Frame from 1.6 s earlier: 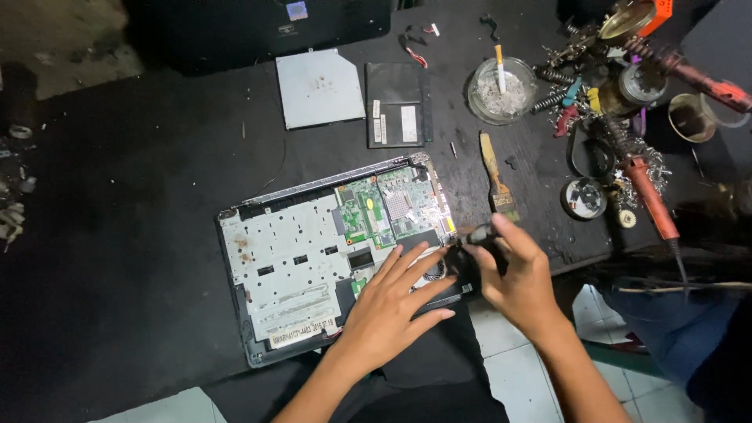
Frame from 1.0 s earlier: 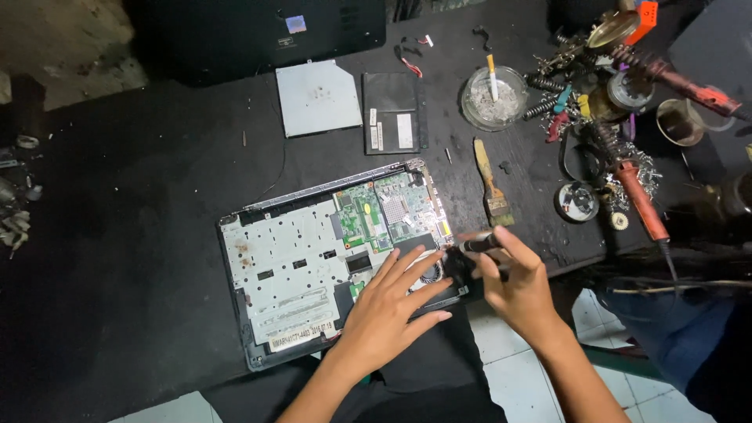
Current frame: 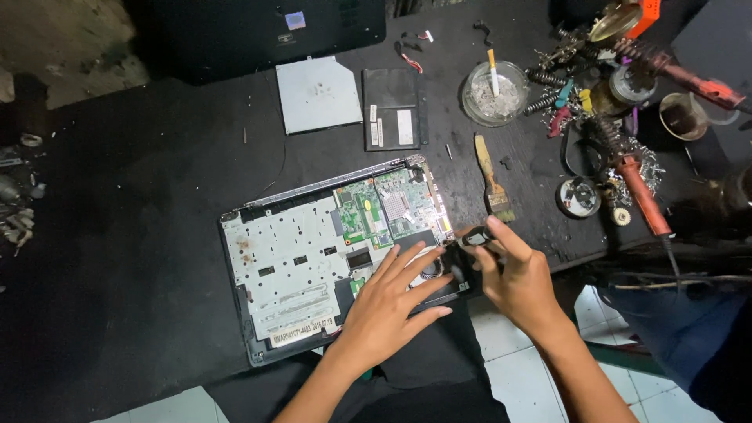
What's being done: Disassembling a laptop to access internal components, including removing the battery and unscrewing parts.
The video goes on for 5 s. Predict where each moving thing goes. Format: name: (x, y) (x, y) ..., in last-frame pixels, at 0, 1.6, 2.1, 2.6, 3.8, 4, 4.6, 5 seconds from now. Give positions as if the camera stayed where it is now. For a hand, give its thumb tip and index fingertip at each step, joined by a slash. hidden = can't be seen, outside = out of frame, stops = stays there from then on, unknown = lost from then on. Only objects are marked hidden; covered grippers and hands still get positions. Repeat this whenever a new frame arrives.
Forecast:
black and white screwdriver: (475, 237) (519, 297) (515, 299) (466, 355) (421, 345) (408, 311) (332, 331) (312, 345)
left hand: (448, 311)/(452, 277) (308, 101)/(302, 100) (314, 103)/(312, 105) (330, 303)/(346, 305) (315, 328)/(336, 314) (265, 341)/(271, 314) (294, 346)/(287, 305) (294, 346)/(288, 305)
right hand: (477, 255)/(494, 223) (558, 274)/(496, 285) (497, 308)/(555, 273) (457, 364)/(426, 330) (367, 345)/(383, 310) (383, 311)/(425, 324) (338, 337)/(340, 323) (320, 347)/(310, 343)

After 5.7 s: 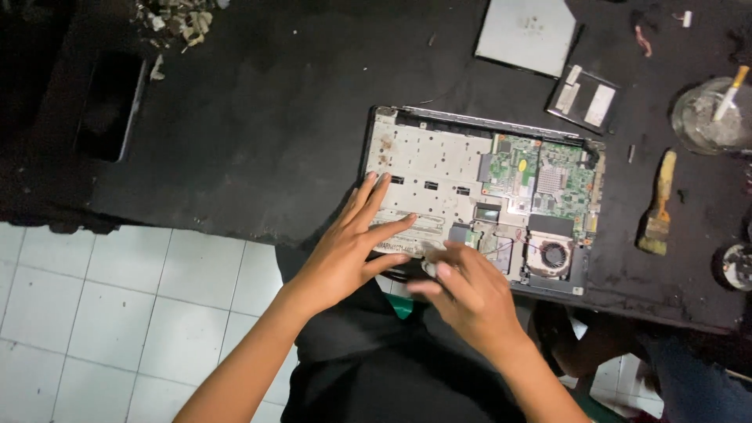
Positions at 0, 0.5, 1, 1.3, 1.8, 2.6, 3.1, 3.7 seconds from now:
black and white screwdriver: (429, 269) (442, 270) (436, 268) (432, 267) (433, 270) (436, 265) (654, 217) (627, 217)
left hand: (403, 261)/(419, 219) (406, 260)/(426, 219) (405, 260)/(427, 218) (401, 260)/(424, 220) (401, 261)/(423, 218) (399, 259)/(424, 220) (410, 257)/(424, 212) (440, 257)/(442, 256)
right hand: (415, 282)/(439, 260) (421, 277)/(449, 265) (452, 273)/(445, 272) (439, 278)/(437, 267) (446, 265)/(433, 267) (462, 272)/(435, 265) (646, 239)/(718, 187) (669, 243)/(666, 229)

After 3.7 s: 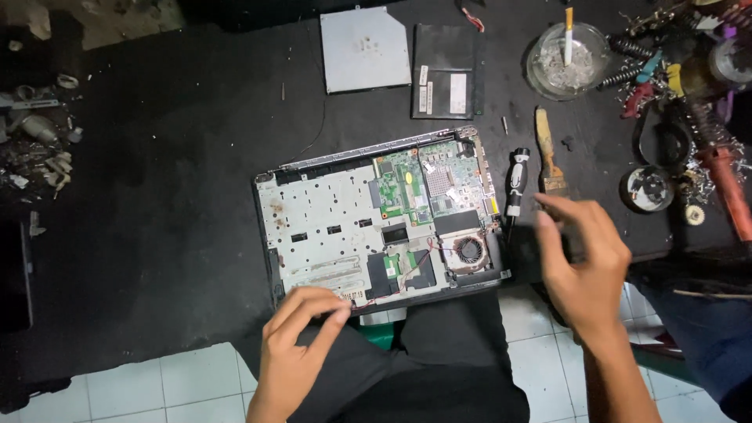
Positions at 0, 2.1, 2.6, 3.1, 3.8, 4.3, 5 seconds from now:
flat black laptop battery: (445, 72) (445, 72) (445, 72) (445, 72) (445, 72) (444, 68) (399, 299)
right hand: (545, 214)/(538, 201) (468, 302)/(471, 304) (522, 320)/(537, 321) (432, 102)/(441, 22) (437, 111)/(425, 10) (440, 109)/(453, 2) (482, 319)/(443, 343)

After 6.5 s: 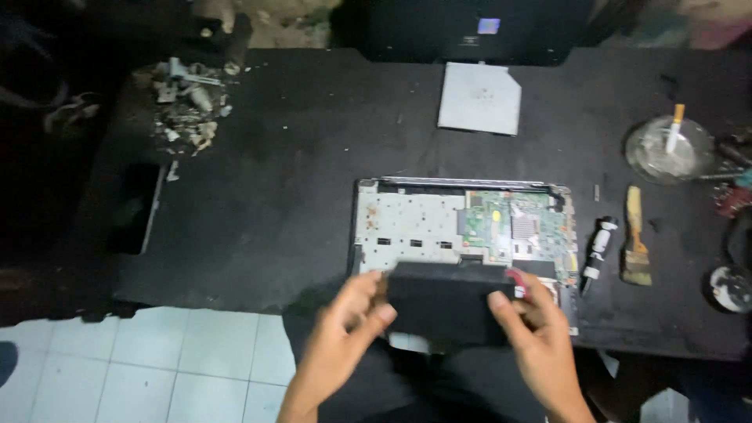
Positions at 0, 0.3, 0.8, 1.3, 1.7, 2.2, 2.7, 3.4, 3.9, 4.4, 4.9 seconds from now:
flat black laptop battery: (450, 303) (442, 267) (413, 274) stops
left hand: (387, 309)/(383, 279) (359, 306)/(354, 259) (361, 307)/(356, 263) (361, 307)/(356, 262) (362, 307)/(356, 263) (381, 295)/(377, 248) (447, 294)/(451, 252) (447, 292)/(452, 252) (445, 274)/(448, 243) (463, 240)/(464, 237) (464, 240)/(461, 239)
right hand: (498, 298)/(503, 275) (482, 267)/(487, 252) (435, 276)/(449, 238) (444, 265)/(459, 239) (441, 265)/(454, 241) (515, 241)/(521, 236) (489, 245)/(501, 254) (476, 251)/(481, 250) (498, 248)/(494, 241) (497, 245)/(491, 245) (500, 252)/(494, 249)

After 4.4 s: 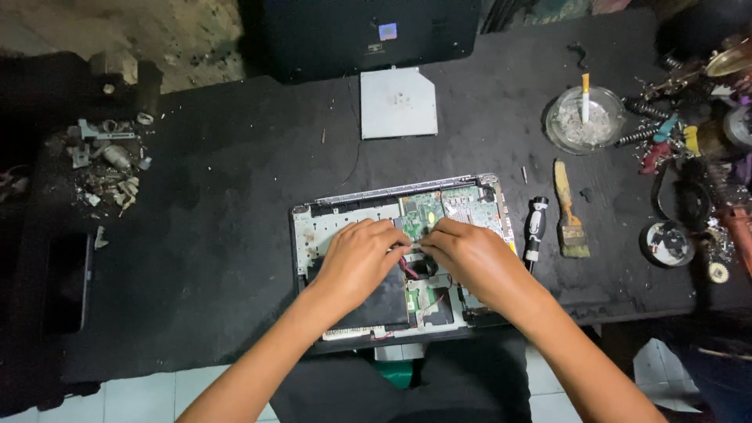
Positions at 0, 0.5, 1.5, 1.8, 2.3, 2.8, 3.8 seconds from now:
left hand: (401, 250)/(403, 247) (403, 250)/(402, 249) (403, 251)/(398, 253) (403, 250)/(400, 251) (394, 249)/(399, 252) (380, 294)/(376, 254) (382, 289)/(373, 247)
right hand: (433, 250)/(428, 250) (439, 255)/(433, 253) (438, 254)/(430, 254) (435, 252)/(429, 251) (441, 256)/(430, 243) (527, 284)/(516, 275) (535, 247)/(559, 200)

